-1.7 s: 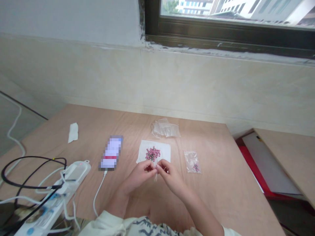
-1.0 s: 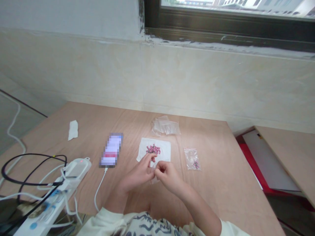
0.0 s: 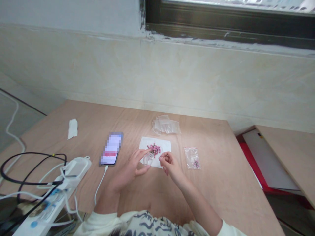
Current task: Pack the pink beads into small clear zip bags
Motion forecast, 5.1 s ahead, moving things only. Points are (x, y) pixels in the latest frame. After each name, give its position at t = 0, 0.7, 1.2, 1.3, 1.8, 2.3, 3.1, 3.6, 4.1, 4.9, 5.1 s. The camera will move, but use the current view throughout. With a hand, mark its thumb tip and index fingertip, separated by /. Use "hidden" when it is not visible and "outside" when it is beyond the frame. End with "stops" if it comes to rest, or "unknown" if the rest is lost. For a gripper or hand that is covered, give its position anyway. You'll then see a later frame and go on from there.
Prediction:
small clear zip bag: (147, 159) (146, 157) (145, 156) (145, 156) (146, 156) (146, 155) (146, 155) (144, 152) (143, 153) (147, 154) (148, 155)
left hand: (149, 167)/(152, 151) (148, 162)/(148, 151) (149, 160)/(149, 150) (149, 160)/(149, 150) (150, 159)/(150, 150) (151, 158)/(150, 149) (151, 158)/(150, 149) (145, 153)/(144, 142) (146, 154)/(146, 145) (152, 156)/(151, 146) (152, 158)/(152, 148)
right hand: (160, 157)/(162, 158) (159, 152)/(159, 153) (161, 151)/(161, 150) (161, 151)/(161, 150) (159, 150)/(159, 150) (154, 152)/(153, 152) (153, 152)/(152, 152) (159, 148)/(158, 147) (159, 148)/(158, 149) (151, 153)/(150, 154) (151, 154)/(150, 156)

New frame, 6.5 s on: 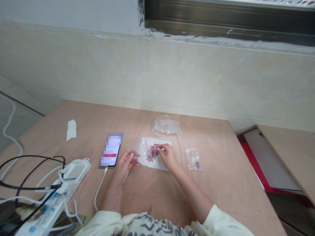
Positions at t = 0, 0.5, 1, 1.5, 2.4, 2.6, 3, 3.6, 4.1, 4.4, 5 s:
small clear zip bag: (142, 152) (141, 152) (142, 152) (147, 155) (148, 153) (151, 155) (151, 156) (156, 163) stops
left hand: (135, 154)/(135, 153) (134, 155)/(134, 153) (136, 155)/(136, 154) (142, 156)/(142, 155) (140, 156)/(142, 154) (141, 156)/(144, 155) (145, 157)/(146, 155) (151, 157)/(153, 156) (153, 160)/(155, 162) stops
right hand: (159, 149)/(157, 148) (157, 147)/(154, 148) (157, 147)/(156, 147) (152, 150)/(151, 150) (157, 158)/(156, 159) (161, 153)/(160, 154) (159, 153)/(156, 153) (163, 158)/(159, 155) (164, 159)/(166, 161) stops

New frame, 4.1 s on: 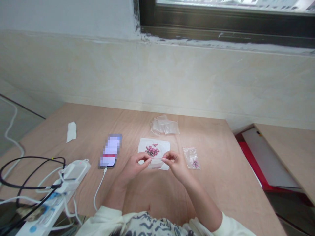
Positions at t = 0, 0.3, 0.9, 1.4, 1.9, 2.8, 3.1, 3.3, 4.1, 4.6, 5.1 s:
small clear zip bag: (156, 163) (156, 161) (155, 162) (156, 162) (172, 162) (195, 162) stops
small clear zip bag: hidden hidden hidden hidden hidden (169, 145) (160, 161) (158, 161) (151, 172) (150, 170) (148, 162)
left hand: (151, 159)/(152, 161) (154, 159)/(155, 161) (153, 159)/(154, 161) (152, 158)/(153, 162) (144, 153)/(145, 156) (150, 157)/(152, 154) (154, 165)/(151, 167) (154, 166)/(148, 169) (153, 168)/(145, 172) (148, 167)/(152, 161) (150, 170)/(150, 154)

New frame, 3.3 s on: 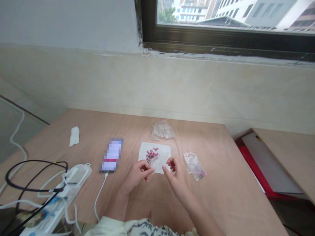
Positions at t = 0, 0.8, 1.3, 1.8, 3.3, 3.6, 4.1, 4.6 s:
small clear zip bag: (159, 165) (153, 175) (152, 173) (149, 165) (145, 159) stops
left hand: (155, 169)/(149, 172) (154, 171)/(146, 175) (150, 170)/(153, 164) (152, 173)/(151, 157) (149, 164)/(146, 153) stops
right hand: (165, 166)/(167, 165) (155, 172)/(156, 177) (157, 174)/(159, 177) (158, 160)/(157, 165) (155, 151)/(154, 150) (157, 149)/(157, 150) (159, 152)/(158, 152) (160, 153)/(159, 152)

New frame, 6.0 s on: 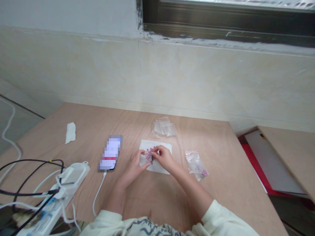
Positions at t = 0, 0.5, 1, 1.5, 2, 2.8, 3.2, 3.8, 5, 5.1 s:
small clear zip bag: (145, 158) (145, 158) (146, 158) (146, 158) (152, 160) (159, 164) (158, 169) (157, 175) (198, 168) (198, 165)
left hand: (149, 163)/(146, 153) (149, 163)/(145, 153) (149, 163)/(145, 153) (149, 163)/(146, 153) (153, 161)/(150, 152) (150, 156)/(148, 151) (149, 153)/(149, 156) (154, 159)/(153, 163) (145, 155)/(149, 155) (144, 156)/(147, 155)
right hand: (154, 152)/(153, 152) (157, 147)/(155, 147) (156, 157)/(155, 156) (157, 156)/(157, 156) (153, 158)/(152, 157) (162, 150)/(161, 152) (158, 153)/(160, 154) (154, 157)/(155, 158) (196, 161)/(195, 161) (200, 159)/(205, 156)

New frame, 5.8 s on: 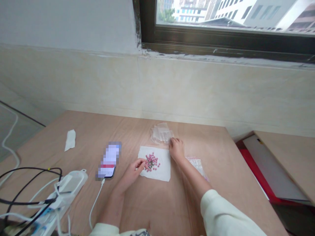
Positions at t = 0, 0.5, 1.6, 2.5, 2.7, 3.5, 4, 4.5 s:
small clear zip bag: (166, 136) (181, 145) (155, 176) (155, 177) (154, 178) (152, 173) (142, 166) (144, 165)
left hand: (146, 162)/(149, 165) (146, 163)/(148, 163) (156, 172)/(156, 175) (153, 172)/(150, 176) (153, 173)/(150, 176) (152, 180)/(157, 165) (146, 173)/(145, 159) (148, 171)/(147, 159)
right hand: (172, 144)/(170, 141) (189, 145)/(186, 143) (156, 171)/(158, 177) (155, 168)/(156, 178) (154, 169)/(156, 178) (156, 170)/(158, 176) (159, 160)/(158, 159) (159, 159)/(156, 158)

